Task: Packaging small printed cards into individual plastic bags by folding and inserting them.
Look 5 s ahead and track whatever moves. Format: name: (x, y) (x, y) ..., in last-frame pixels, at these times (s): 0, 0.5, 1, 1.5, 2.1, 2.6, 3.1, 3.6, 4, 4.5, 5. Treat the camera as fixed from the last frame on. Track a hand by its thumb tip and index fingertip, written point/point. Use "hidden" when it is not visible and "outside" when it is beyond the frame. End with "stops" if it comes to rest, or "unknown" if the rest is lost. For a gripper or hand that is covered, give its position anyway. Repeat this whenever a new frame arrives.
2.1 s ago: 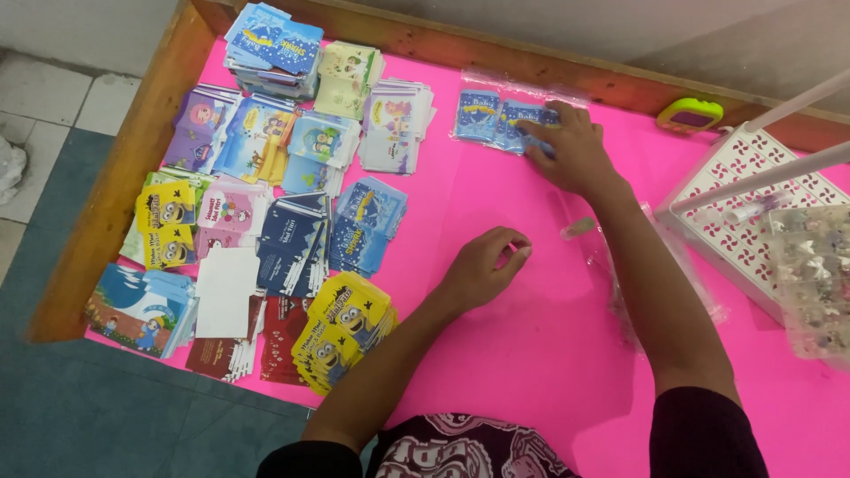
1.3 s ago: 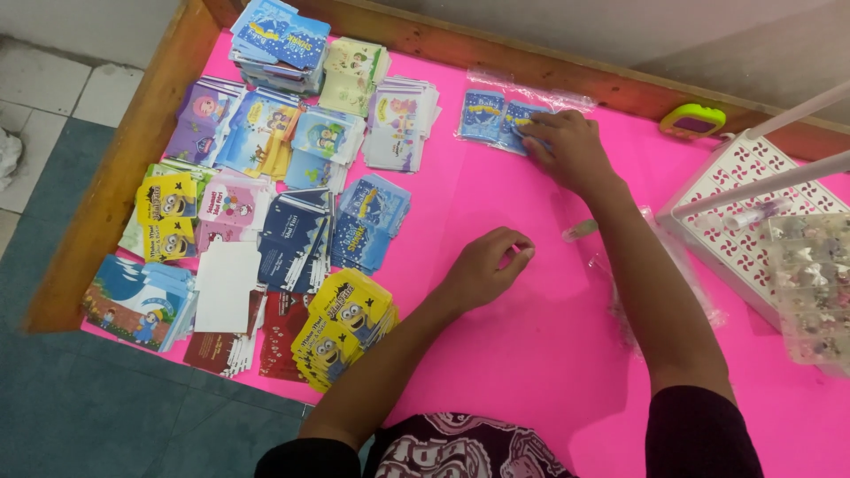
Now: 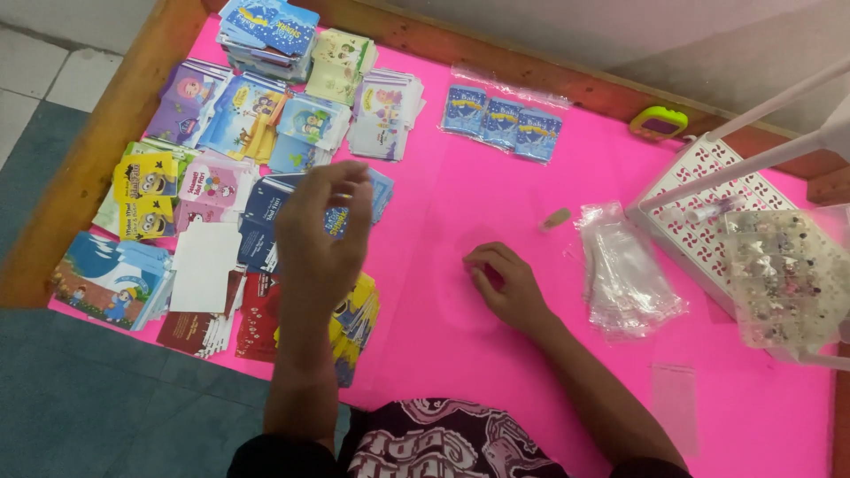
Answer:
navy blue printed card: (266, 226) (284, 217) (485, 280) (492, 221) (495, 225) (498, 227) (497, 227) (495, 229) (494, 233) (499, 242) (494, 250)
left hand: (365, 188)/(366, 172) (309, 219)/(294, 219) (489, 265)/(489, 262) (519, 275)/(508, 252) (483, 255)/(484, 248) (463, 246)/(473, 237) (501, 269)/(497, 266) (473, 253)/(474, 252) (468, 261)/(483, 207) (468, 255)/(494, 204) (466, 256)/(483, 234)
right hand: (471, 268)/(464, 263) (474, 265)/(466, 260) (516, 278)/(523, 228) (519, 256)/(516, 235) (499, 257)/(509, 258) (512, 262)/(514, 239) (513, 261)/(512, 245) (515, 267)/(519, 239) (516, 270)/(511, 243) (514, 267)/(526, 233) (521, 267)/(513, 244)

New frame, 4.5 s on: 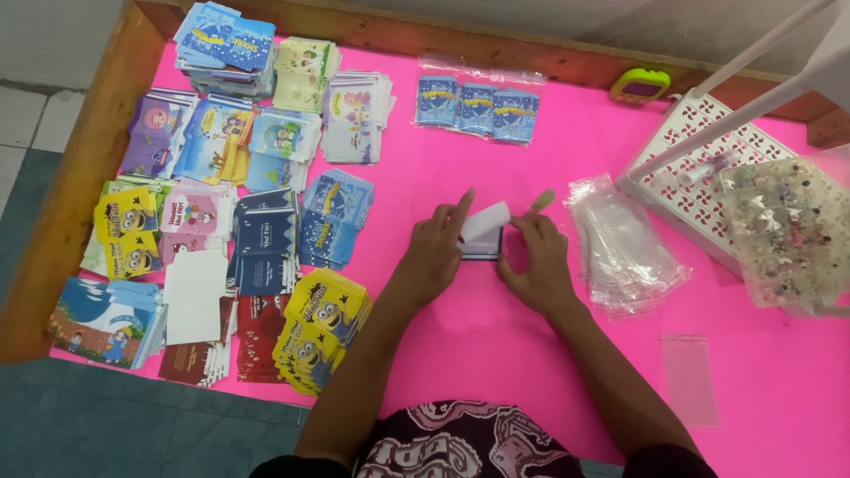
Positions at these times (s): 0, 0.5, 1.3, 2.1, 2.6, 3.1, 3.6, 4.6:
navy blue printed card: (482, 234) (479, 242) (474, 243) (470, 239) (475, 240) (480, 252) stops
left hand: (453, 250)/(471, 195) (452, 252)/(466, 227) (462, 258)/(458, 228) (511, 280)/(493, 229) (476, 255)/(467, 220) (466, 261)/(468, 233) (474, 268)/(468, 248) (470, 262)/(469, 237)
right hand: (502, 256)/(510, 220) (509, 256)/(498, 233) (500, 257)/(495, 227) (496, 259)/(493, 229) (496, 258)/(501, 228) (503, 256)/(504, 247) (487, 265)/(484, 239) (503, 262)/(504, 233)

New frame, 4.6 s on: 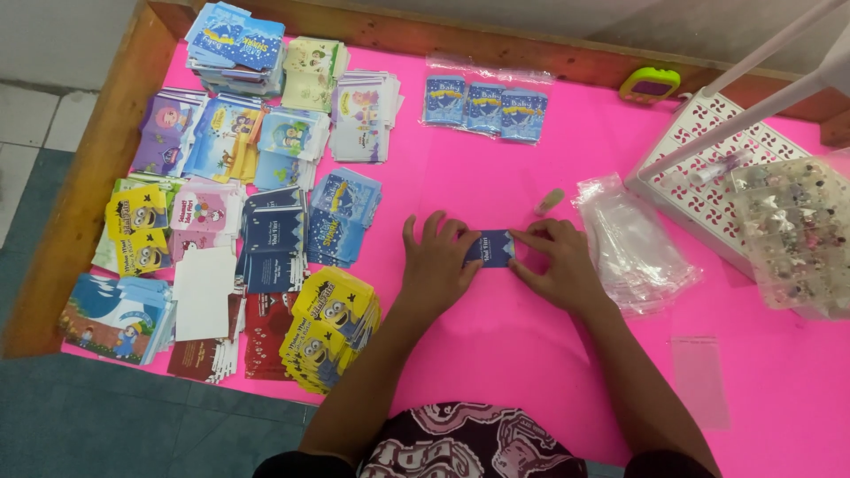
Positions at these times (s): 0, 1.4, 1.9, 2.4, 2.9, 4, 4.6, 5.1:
navy blue printed card: (490, 248) (496, 239) (492, 245) (494, 247) (492, 248) (480, 218) (482, 238) (493, 226)
small glue bottle with white cap: (550, 202) (550, 202) (550, 202) (550, 202) (550, 202) (557, 199) (558, 228) (540, 230)
left hand: (477, 262)/(475, 237) (488, 263)/(488, 236) (480, 258)/(460, 243) (483, 258)/(486, 235) (481, 258)/(482, 232) (481, 260)/(480, 214) (473, 229)/(466, 229) (480, 245)/(467, 209)
right hand: (510, 261)/(511, 232) (514, 260)/(517, 243) (524, 241)/(517, 242) (506, 255)/(506, 234) (515, 263)/(513, 232) (534, 239)/(539, 201) (554, 234)/(562, 215) (536, 237)/(538, 218)

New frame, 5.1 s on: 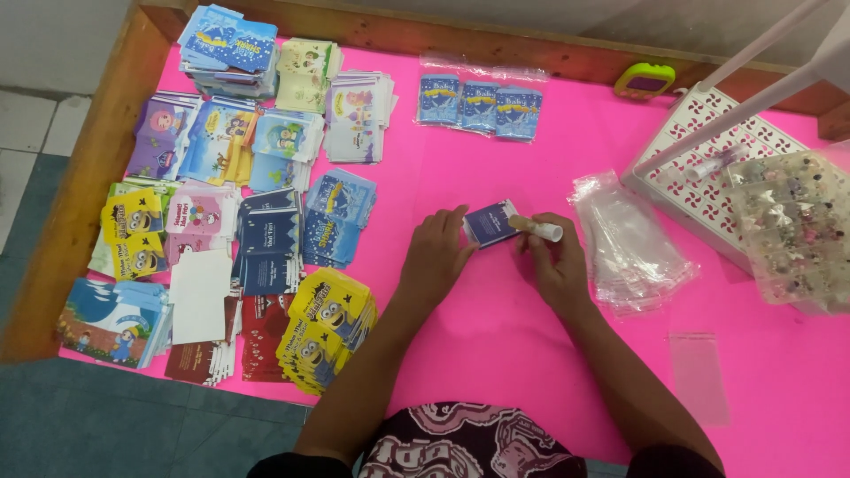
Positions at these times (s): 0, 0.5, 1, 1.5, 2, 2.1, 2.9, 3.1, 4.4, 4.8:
navy blue printed card: (490, 224) (491, 227) (488, 233) (485, 234) (486, 234) (484, 233) (487, 236) (487, 236) (485, 236) (479, 249)
small glue bottle with white cap: (537, 228) (534, 230) (524, 234) (535, 231) (494, 256) (489, 264) (519, 238) (528, 232) (510, 246) (527, 235)
left hand: (477, 244)/(464, 208) (472, 239)/(474, 222) (463, 233)/(465, 214) (461, 229)/(461, 222) stops
right hand: (533, 235)/(534, 217) (533, 239)/(532, 221) (521, 243)/(519, 224) (528, 235)/(532, 220) (496, 259)/(486, 244) (492, 267)/(480, 254) (509, 240)/(514, 226) (514, 234)/(521, 219) (501, 253)/(502, 232) (520, 239)/(519, 226)

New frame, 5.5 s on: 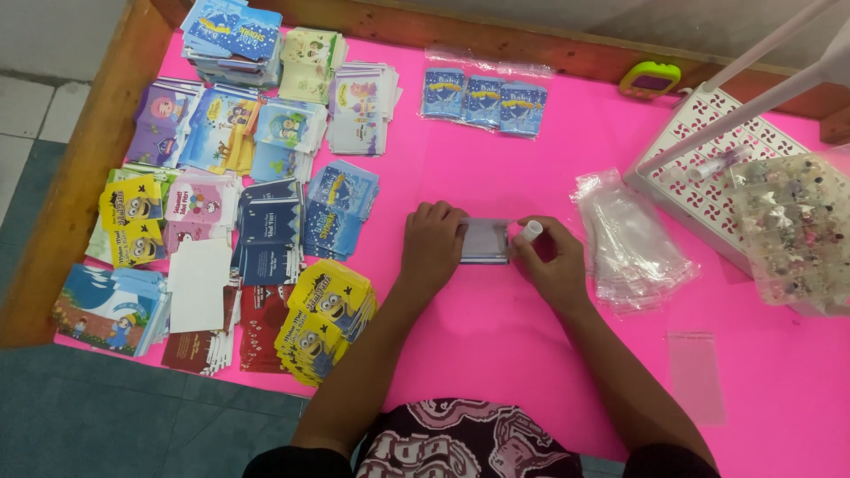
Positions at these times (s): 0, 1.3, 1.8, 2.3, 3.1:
small glue bottle with white cap: (527, 234) (537, 234) (528, 240) (580, 204) (558, 204)
left hand: (462, 226)/(465, 221) (463, 227)/(464, 220) (463, 228)/(464, 219) (493, 241)/(487, 222) (490, 256)/(492, 240)
right hand: (514, 238)/(518, 223) (521, 234)/(525, 218) (513, 240)/(518, 224) (575, 214)/(588, 215) (545, 209)/(577, 202)

